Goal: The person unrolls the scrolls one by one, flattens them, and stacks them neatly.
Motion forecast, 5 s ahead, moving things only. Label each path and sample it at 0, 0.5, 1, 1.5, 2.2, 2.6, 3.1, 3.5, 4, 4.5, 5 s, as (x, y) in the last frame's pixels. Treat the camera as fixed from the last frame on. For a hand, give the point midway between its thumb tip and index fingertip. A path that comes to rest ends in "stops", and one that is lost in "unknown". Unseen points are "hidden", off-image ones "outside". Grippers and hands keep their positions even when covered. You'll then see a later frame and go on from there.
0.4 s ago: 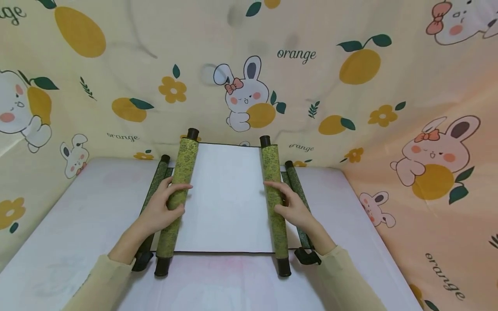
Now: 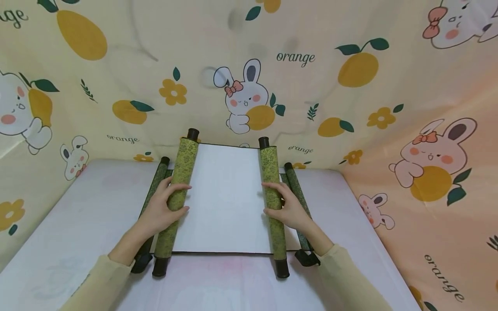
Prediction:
left hand: (194, 199) (190, 194) (188, 195) (187, 195) (178, 192) (181, 197) (176, 193) (171, 194) (170, 194) (169, 193) (161, 192)
right hand: (267, 197) (271, 195) (272, 196) (275, 195) (279, 195) (280, 193) (283, 191) (288, 190) (289, 191) (290, 189) (296, 189)

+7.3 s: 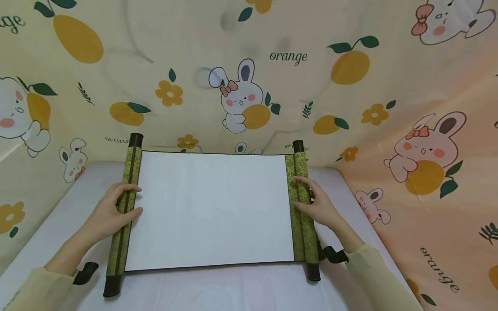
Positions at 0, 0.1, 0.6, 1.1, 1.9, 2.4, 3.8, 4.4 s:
left hand: (146, 200) (144, 199) (135, 197) (135, 201) (139, 196) (146, 198) (151, 193) (149, 194)
right hand: (298, 190) (299, 190) (299, 191) (298, 193) (296, 194) (293, 194) (289, 192) (289, 195)

